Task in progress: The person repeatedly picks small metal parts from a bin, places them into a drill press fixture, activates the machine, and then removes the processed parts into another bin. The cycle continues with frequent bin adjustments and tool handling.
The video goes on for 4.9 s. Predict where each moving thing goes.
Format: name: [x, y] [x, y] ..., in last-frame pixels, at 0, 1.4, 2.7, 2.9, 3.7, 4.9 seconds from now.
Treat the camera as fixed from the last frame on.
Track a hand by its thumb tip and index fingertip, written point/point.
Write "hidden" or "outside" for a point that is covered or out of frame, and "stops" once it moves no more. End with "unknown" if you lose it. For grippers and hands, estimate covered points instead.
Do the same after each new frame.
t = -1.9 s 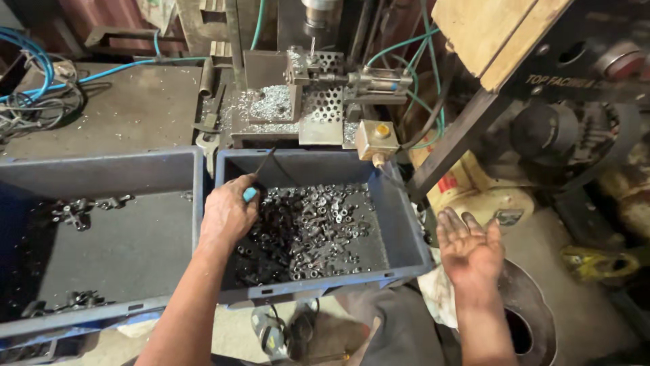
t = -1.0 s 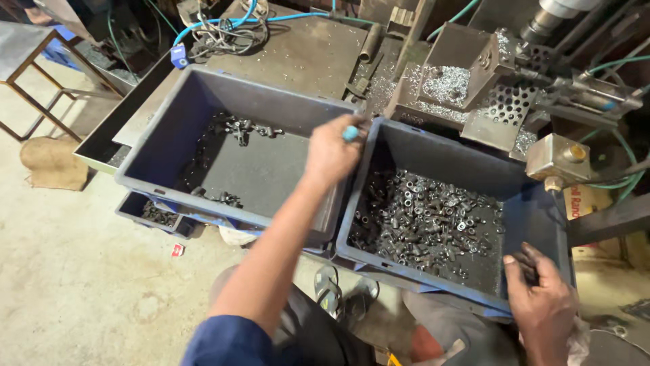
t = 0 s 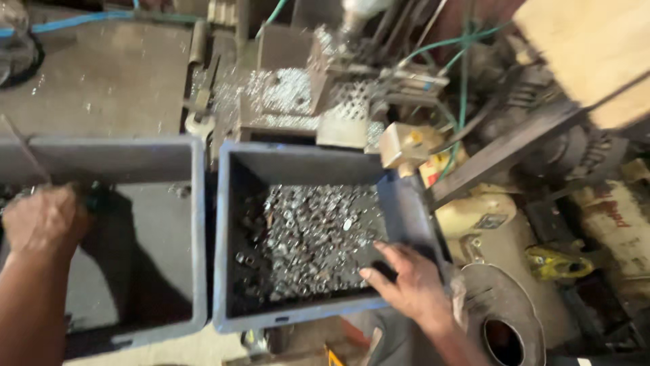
thin file with blue handle: [43, 171] [338, 213] [272, 104] [236, 155] [260, 167] [261, 166]
small metal rocker part: [340, 63] [340, 63] [324, 66] [326, 123] hidden hidden
small metal rocker part: hidden [385, 242] [382, 241] [387, 243] [348, 89] [343, 61]
left hand: [77, 198]/[69, 210] [365, 252]/[360, 222] [281, 121]/[276, 107] [241, 169]/[234, 150] [254, 209]/[258, 180] [254, 206]/[260, 178]
right hand: [364, 274]/[378, 244] [368, 248]/[363, 225] [370, 246]/[367, 237] [377, 244]/[373, 237] [354, 89]/[354, 88] [398, 162]/[415, 125]

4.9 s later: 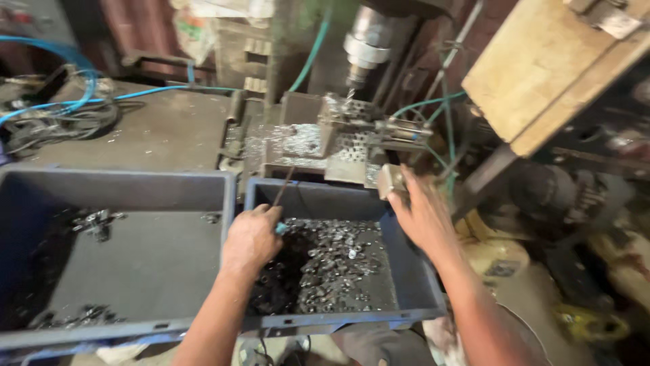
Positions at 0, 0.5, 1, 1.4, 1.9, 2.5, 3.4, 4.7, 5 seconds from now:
thin file with blue handle: [280, 200] [191, 191] [53, 230] [80, 219] [256, 251] [321, 260] [293, 270] [333, 122] [316, 127]
small metal rocker part: [345, 114] [345, 114] [345, 114] [345, 114] [345, 114] [345, 114] [345, 114] [345, 114] [337, 126]
small metal rocker part: hidden hidden hidden [107, 219] [305, 283] [358, 270] [360, 270] [405, 253] [403, 255]
left hand: [273, 233]/[279, 210] [193, 203]/[187, 180] [90, 235]/[84, 239] [118, 233]/[103, 230] [300, 284]/[283, 272] [327, 299]/[336, 265] [292, 286]/[297, 261] [319, 128]/[322, 123] [316, 140]/[311, 132]
right hand: [393, 197]/[406, 167] [344, 281]/[354, 257] [341, 291]/[353, 270] [368, 298]/[382, 248] [362, 279]/[346, 266] [339, 280]/[338, 270] [346, 278]/[350, 263] [393, 265]/[393, 258] [391, 266]/[392, 258]

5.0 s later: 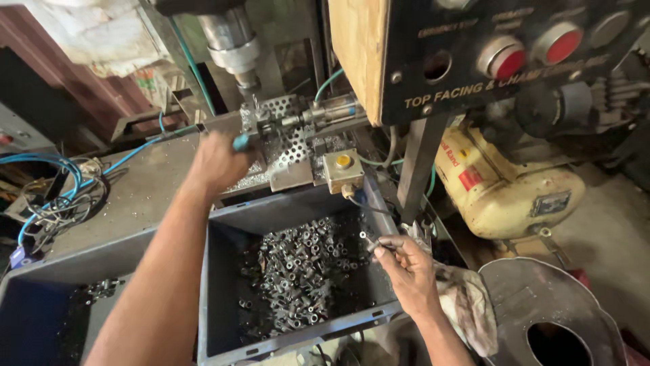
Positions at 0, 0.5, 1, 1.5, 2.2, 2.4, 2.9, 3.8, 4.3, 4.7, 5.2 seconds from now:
thin file with blue handle: [249, 137] [244, 236] [251, 238] [251, 235] [248, 233] [246, 226] [103, 252] [114, 275] [167, 270] [227, 265] [295, 259]
small metal rocker part: [373, 243] [343, 225] [291, 131] [274, 118] stops
left hand: [252, 151]/[247, 144] [243, 250]/[241, 237] [247, 254]/[250, 237] [248, 248]/[247, 234] [249, 248]/[246, 226] [248, 239]/[243, 220] [115, 279]/[116, 263] [132, 301]/[134, 303] unknown
right hand: [380, 253]/[380, 243] [364, 227]/[361, 221] [308, 127]/[310, 126] [300, 148]/[305, 132] [331, 223]/[342, 173] [328, 280]/[338, 235] [339, 279]/[350, 248] [333, 280]/[342, 257] [313, 297]/[327, 270] [316, 301]/[326, 257] [332, 283]/[329, 260]

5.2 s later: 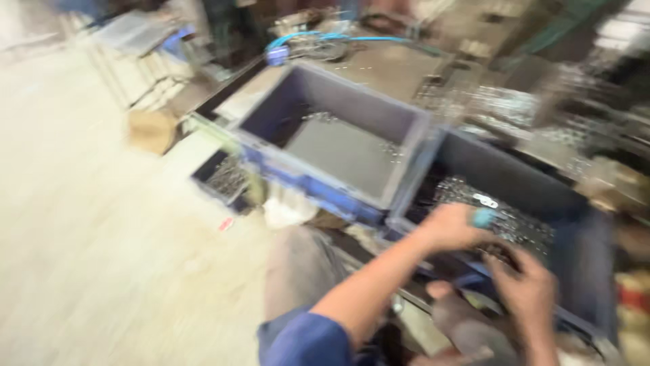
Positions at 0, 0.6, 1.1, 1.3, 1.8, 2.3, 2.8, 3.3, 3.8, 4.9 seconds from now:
thin file with blue handle: [479, 216] [473, 202] [469, 212] [468, 216] [463, 226] [515, 128] [567, 89] [454, 164] [461, 161] [462, 162]
small metal rocker part: [597, 95] [597, 95] [597, 95] [597, 95] [597, 95] [597, 95] [581, 99] [514, 181] hidden hidden
small metal rocker part: [498, 249] [495, 223] [516, 235] [524, 240] [546, 254] [547, 249] [543, 247] [539, 244] [560, 131] [584, 92]
left hand: [493, 242]/[478, 229] [489, 225]/[483, 220] [475, 211]/[467, 188] [470, 221]/[465, 211] [467, 237]/[467, 226] [517, 142]/[516, 130] [550, 102]/[549, 95] [454, 172]/[452, 161] stops
right hand: [491, 258]/[501, 241] [489, 238]/[489, 228] unknown

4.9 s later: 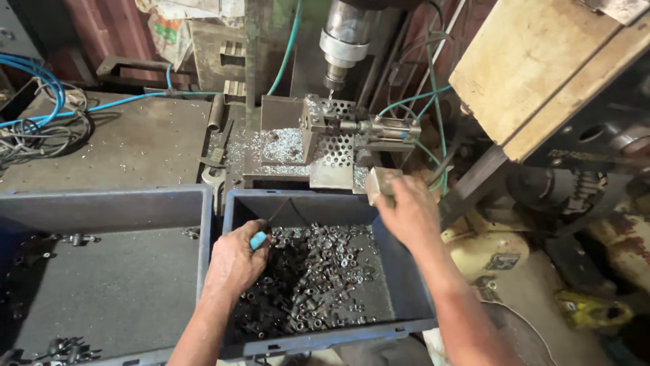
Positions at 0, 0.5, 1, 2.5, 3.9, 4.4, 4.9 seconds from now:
thin file with blue handle: [269, 223] [270, 225] [263, 229] [77, 232] [56, 231] [21, 296] outside
left hand: [267, 239]/[263, 222] [266, 240]/[264, 225] [266, 238]/[265, 219] [128, 244]/[116, 248] [60, 260]/[56, 261] [50, 322]/[41, 319] [32, 346]/[9, 344]
right hand: [375, 195]/[389, 170] [479, 207]/[422, 193] [313, 308]/[317, 282] [334, 313]/[339, 288] [329, 316]/[335, 293] [330, 317]/[336, 291] [314, 321]/[333, 279]

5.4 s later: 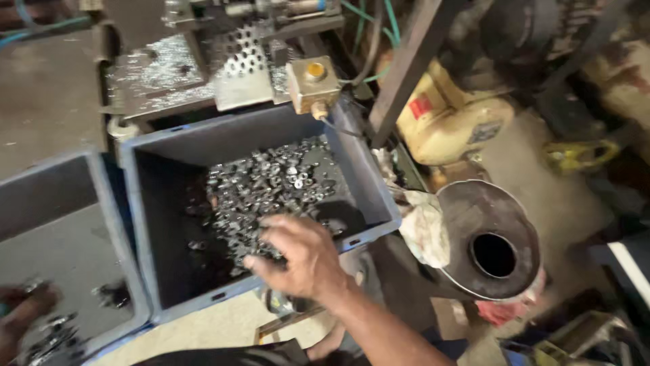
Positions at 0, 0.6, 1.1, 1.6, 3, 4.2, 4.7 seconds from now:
thin file with blue handle: [54, 283] [216, 221] [212, 213] [221, 208] [248, 212] [151, 158] [185, 166]
small metal rocker part: hidden [246, 244] [267, 217] [270, 211] [343, 160] [320, 186] [255, 80]
right hand: [251, 264]/[265, 237] [260, 252]/[245, 224] [271, 221]/[264, 195] [274, 221]/[269, 201] [342, 177]/[344, 170] [328, 191]/[331, 186] [269, 81]/[267, 78]

